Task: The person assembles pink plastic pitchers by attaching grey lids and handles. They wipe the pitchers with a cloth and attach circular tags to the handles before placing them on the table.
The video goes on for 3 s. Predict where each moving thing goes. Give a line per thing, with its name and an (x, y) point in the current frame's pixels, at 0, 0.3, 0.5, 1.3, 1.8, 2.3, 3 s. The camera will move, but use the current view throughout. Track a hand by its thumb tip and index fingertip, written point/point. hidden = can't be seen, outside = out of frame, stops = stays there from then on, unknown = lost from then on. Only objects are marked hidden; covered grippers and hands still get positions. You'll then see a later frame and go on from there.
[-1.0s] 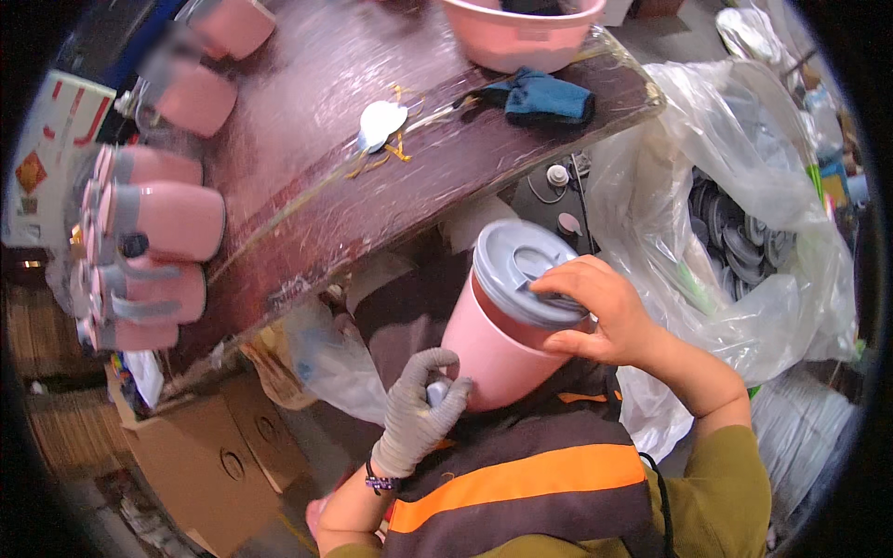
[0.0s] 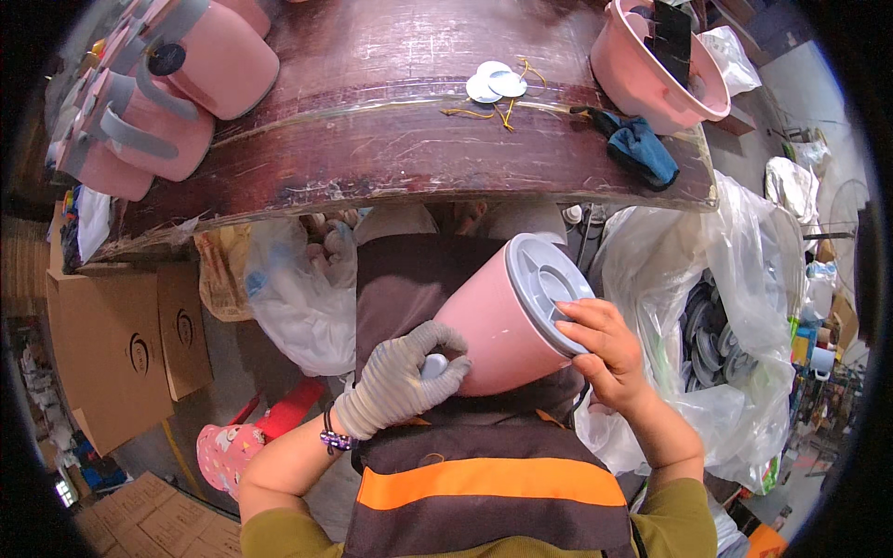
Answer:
pink pitcher with grey handle and spout: (497, 326) (499, 323) (492, 328) (473, 367) (428, 286) (483, 306) (492, 313)
round grey base lid: (550, 290) (551, 281) (545, 296) (546, 367) hidden hidden hidden
left hand: (464, 366)/(456, 347) (502, 405)/(499, 378) (475, 382)/(469, 376) (413, 398)/(408, 409) (363, 332)/(357, 293) (447, 344)/(435, 318) (458, 365)/(446, 337)
right hand: (572, 362)/(560, 327) (569, 338)/(556, 308) (583, 329)/(568, 276) (544, 398)/(540, 345) (589, 369)/(586, 374) (587, 358)/(592, 355) (611, 382)/(614, 376)

